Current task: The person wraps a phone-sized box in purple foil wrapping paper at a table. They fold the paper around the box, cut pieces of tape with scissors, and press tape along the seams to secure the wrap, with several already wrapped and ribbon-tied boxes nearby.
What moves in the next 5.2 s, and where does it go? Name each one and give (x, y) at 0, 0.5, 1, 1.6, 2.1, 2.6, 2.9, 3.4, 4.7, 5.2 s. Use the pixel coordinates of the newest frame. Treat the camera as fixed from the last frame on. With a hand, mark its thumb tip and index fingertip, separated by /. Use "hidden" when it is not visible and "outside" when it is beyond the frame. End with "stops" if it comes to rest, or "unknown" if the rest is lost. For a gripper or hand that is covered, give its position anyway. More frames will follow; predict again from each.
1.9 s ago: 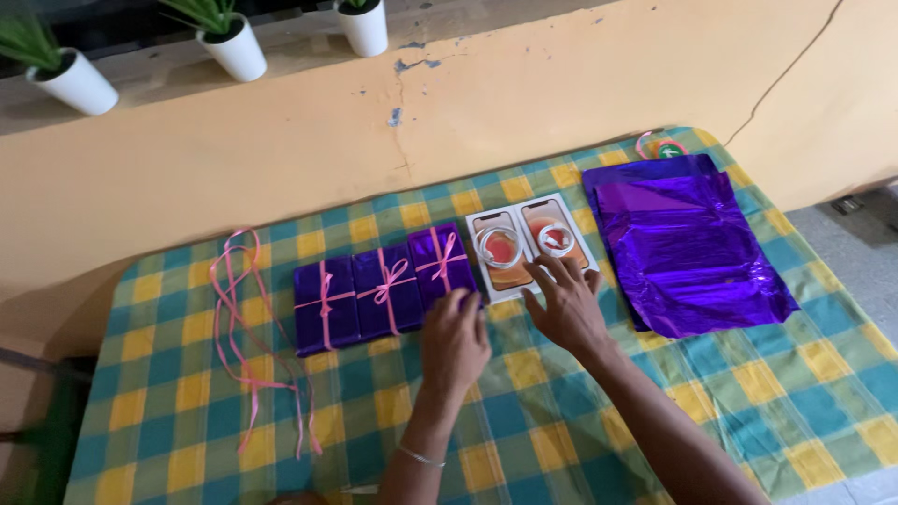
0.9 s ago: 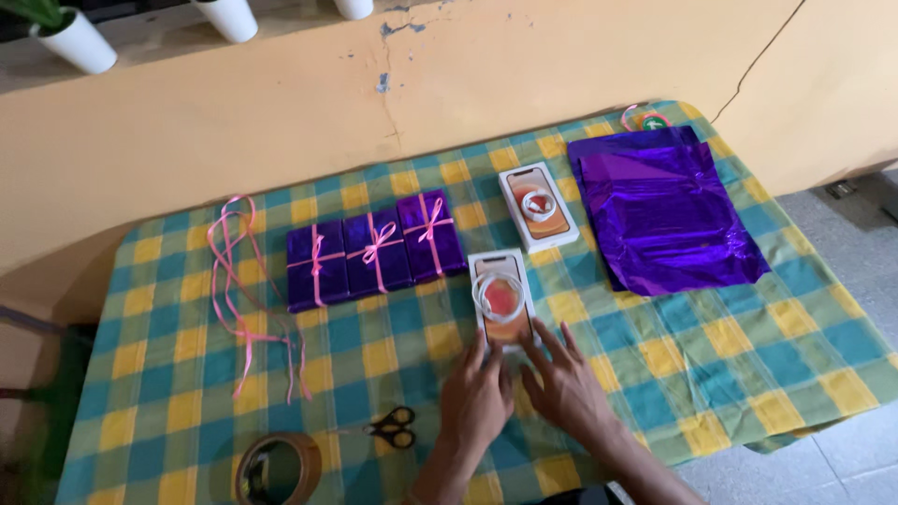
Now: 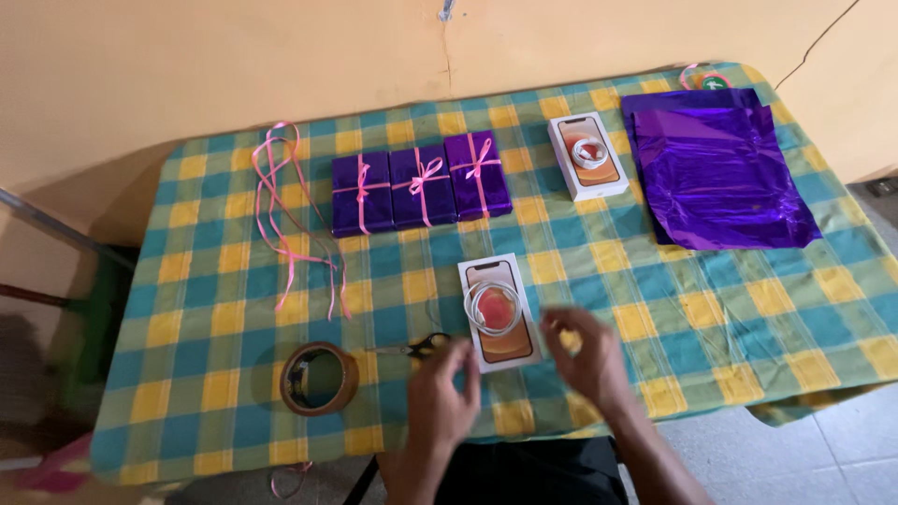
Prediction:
white phone box lid with phone picture: (497, 313) (498, 313) (496, 305) (494, 329) (498, 290) (492, 296) (491, 303) (497, 305) (624, 258) (631, 260)
white phone box base tray: hidden hidden hidden hidden hidden hidden (475, 345) (481, 349) (499, 355) (499, 355)
coiled white cable: (492, 307) (524, 304) (564, 305) (574, 313) (584, 322) (584, 322) (584, 322) (584, 322) (584, 322) (582, 312)
left hand: (475, 352)/(470, 340) (496, 324)/(483, 291) (549, 356)/(500, 283) (482, 380)/(465, 307) (466, 353)/(417, 279) (478, 333)/(443, 276) (480, 344)/(437, 285) (483, 353)/(445, 289) (477, 401)/(439, 311) (566, 301)/(552, 289)
right hand: (540, 324)/(543, 306) (539, 288)/(541, 273) (575, 288)/(580, 274) (524, 370)/(478, 282) (521, 332)/(489, 260) (513, 335)/(486, 263) (515, 345)/(484, 270) (519, 347)/(490, 264) (607, 292)/(621, 236) (597, 308)/(607, 298)

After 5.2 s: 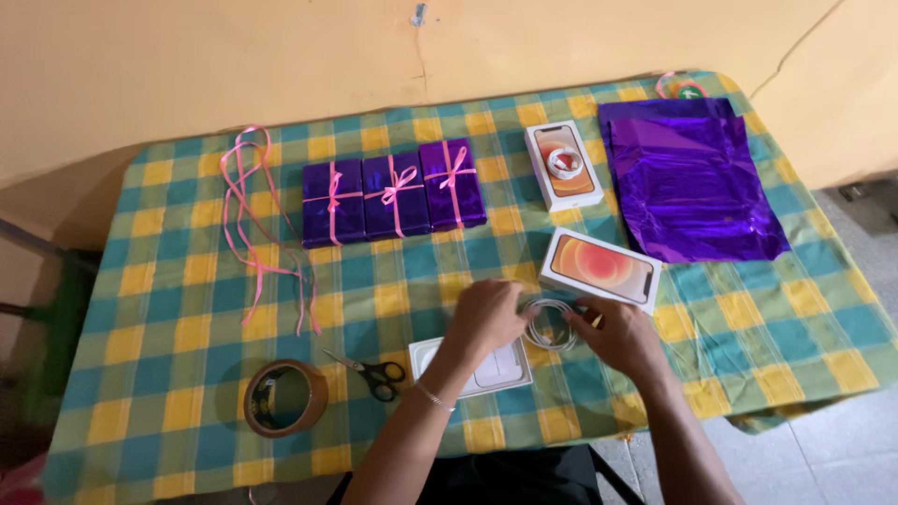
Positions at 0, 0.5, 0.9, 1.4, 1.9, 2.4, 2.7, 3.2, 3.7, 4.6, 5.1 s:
white phone box lid with phone picture: (600, 269) (600, 269) (600, 269) (600, 269) (600, 269) (593, 269) (571, 277) (485, 340) (482, 346) stops
coiled white cable: (551, 324) (549, 310) (467, 332) (437, 374) (438, 370) (445, 363) (445, 363) hidden hidden hidden hidden
left hand: (537, 311)/(524, 300) (541, 291)/(535, 285) (459, 329)/(457, 321) (429, 369)/(421, 356) (438, 403)/(423, 379) (447, 417)/(424, 344) (455, 396)/(418, 326) (456, 400)/(419, 311) (447, 398)/(437, 328) (447, 400)/(440, 338) (447, 399)/(438, 341)
right hand: (568, 317)/(579, 307) (566, 294)/(571, 291) (491, 325)/(495, 311) (457, 353)/(453, 343) (468, 366)/(464, 354) (587, 314)/(596, 240) (571, 326)/(569, 256) (508, 386)/(475, 317) (523, 386)/(481, 318) (529, 387)/(494, 325) (537, 387)/(511, 326)

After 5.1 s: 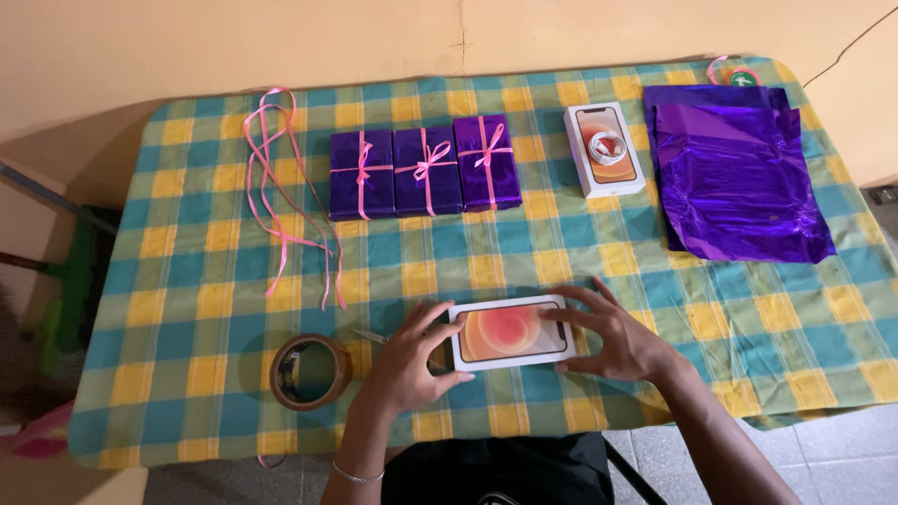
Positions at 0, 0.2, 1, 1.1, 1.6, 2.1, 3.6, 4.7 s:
white phone box lid with phone picture: (511, 332) (512, 334) (521, 316) (522, 318) (531, 316) (541, 323) (642, 291) (519, 323)
purple foil wrapping sheet: (738, 182) (738, 182) (738, 182) (738, 182) (733, 196) (662, 384) (490, 328) (520, 366)
left hand: (470, 381)/(463, 323) (472, 379)/(463, 318) (521, 405)/(506, 364) (519, 403)/(505, 364) (527, 397)/(516, 366) (524, 371)/(480, 248) (472, 406)/(414, 363) (451, 406)/(450, 399)
right hand: (560, 374)/(538, 312) (560, 376)/(538, 310) (573, 279)/(561, 248) (623, 248)/(630, 213) (798, 210)/(791, 205) (784, 399)/(756, 398) (638, 339)/(661, 293) (554, 365)/(541, 321)

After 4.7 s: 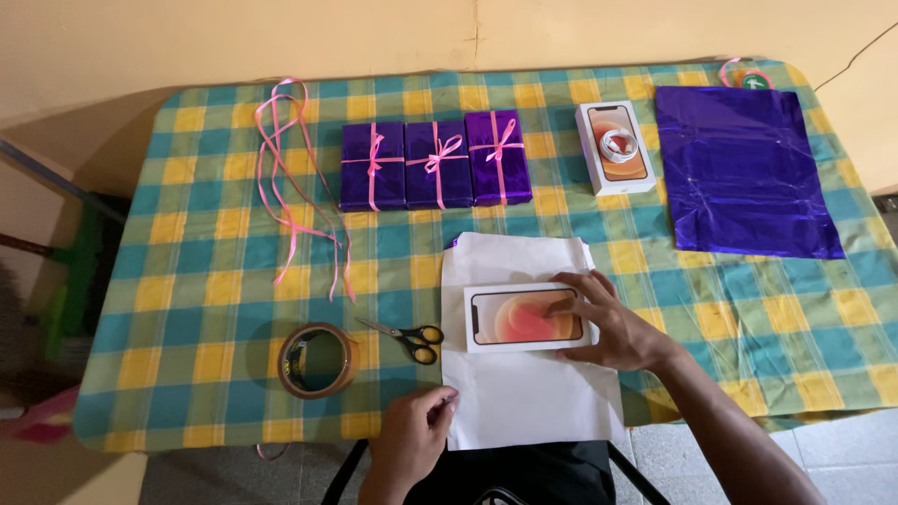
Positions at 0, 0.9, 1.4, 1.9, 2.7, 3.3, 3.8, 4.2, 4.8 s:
purple foil wrapping sheet: (526, 362) (523, 364) (526, 366) (523, 363) (520, 338) (520, 320) (516, 306) stops
left hand: (456, 401)/(455, 394) (457, 414)/(455, 401) (448, 402)/(453, 397) (427, 362)/(435, 350) (476, 367)/(469, 358) (459, 342)/(442, 336) (547, 392)/(534, 338) (556, 371)/(532, 327) (548, 355)/(536, 306)
right hand: (560, 361)/(548, 317) (552, 359)/(531, 316) (579, 354)/(552, 320) (596, 381)/(564, 351) (577, 342)/(574, 325) (580, 316)/(589, 313) (577, 313)/(588, 310) (529, 251)/(528, 224) (496, 259)/(502, 241)

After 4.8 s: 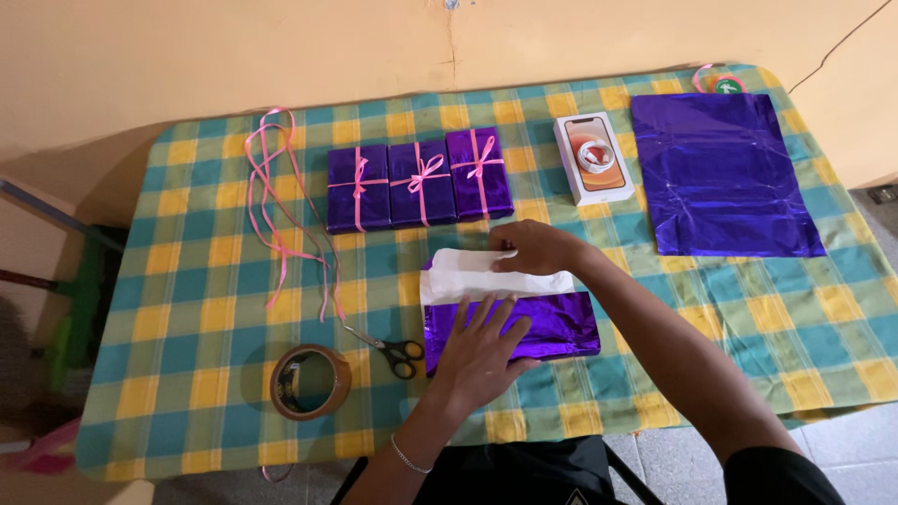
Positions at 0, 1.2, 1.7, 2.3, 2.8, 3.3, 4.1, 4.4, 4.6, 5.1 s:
left hand: (537, 367)/(524, 318) (543, 364)/(517, 305) (526, 366)/(508, 323) (447, 312)/(443, 308) (416, 310)/(424, 310) (531, 356)/(531, 319) (528, 358)/(527, 324) (534, 361)/(526, 323) (528, 340)/(522, 306) (498, 317)/(485, 285)
right hand: (481, 273)/(487, 255) (505, 287)/(504, 279) (514, 316)/(504, 294) (517, 318)/(508, 302) (545, 325)/(535, 303) (584, 305)/(571, 279) (572, 273)/(573, 268) (545, 332)/(534, 298) (530, 346)/(519, 300) (529, 328)/(521, 292)

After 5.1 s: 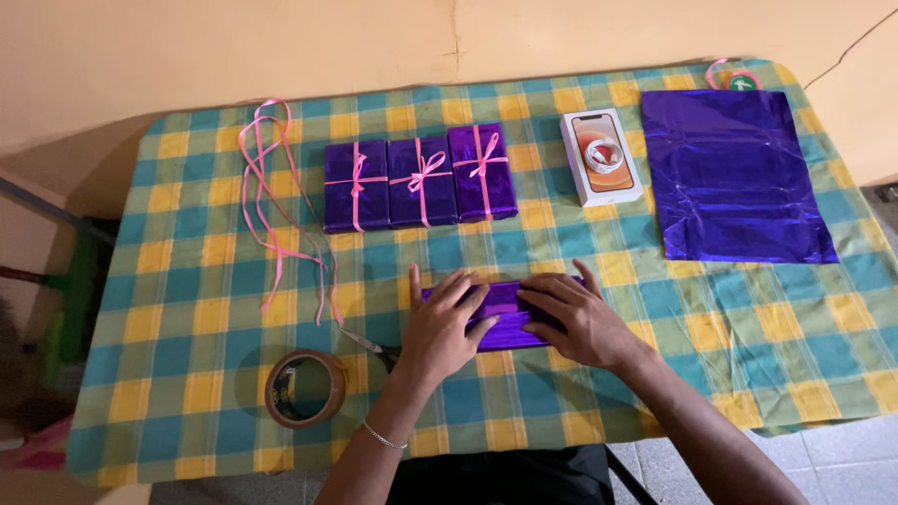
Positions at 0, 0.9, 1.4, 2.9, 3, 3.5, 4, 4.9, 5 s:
brown tape roll: (305, 389) (305, 389) (305, 389) (305, 389) (305, 389) (305, 389) (305, 389) (360, 396) (364, 394)
left hand: (498, 319)/(485, 286) (548, 382)/(515, 306) (550, 393)/(513, 304) (487, 342)/(486, 324) (486, 347)/(484, 323) (488, 345)/(484, 306) (498, 351)/(484, 350) (373, 411)/(364, 413) (378, 411)/(368, 415)
right hand: (530, 330)/(522, 294) (529, 283)/(524, 274) (536, 303)/(522, 291) (521, 365)/(522, 316) (522, 359)/(519, 312) (518, 341)/(513, 315) (525, 337)/(520, 320) (369, 387)/(359, 353) (371, 387)/(360, 356)

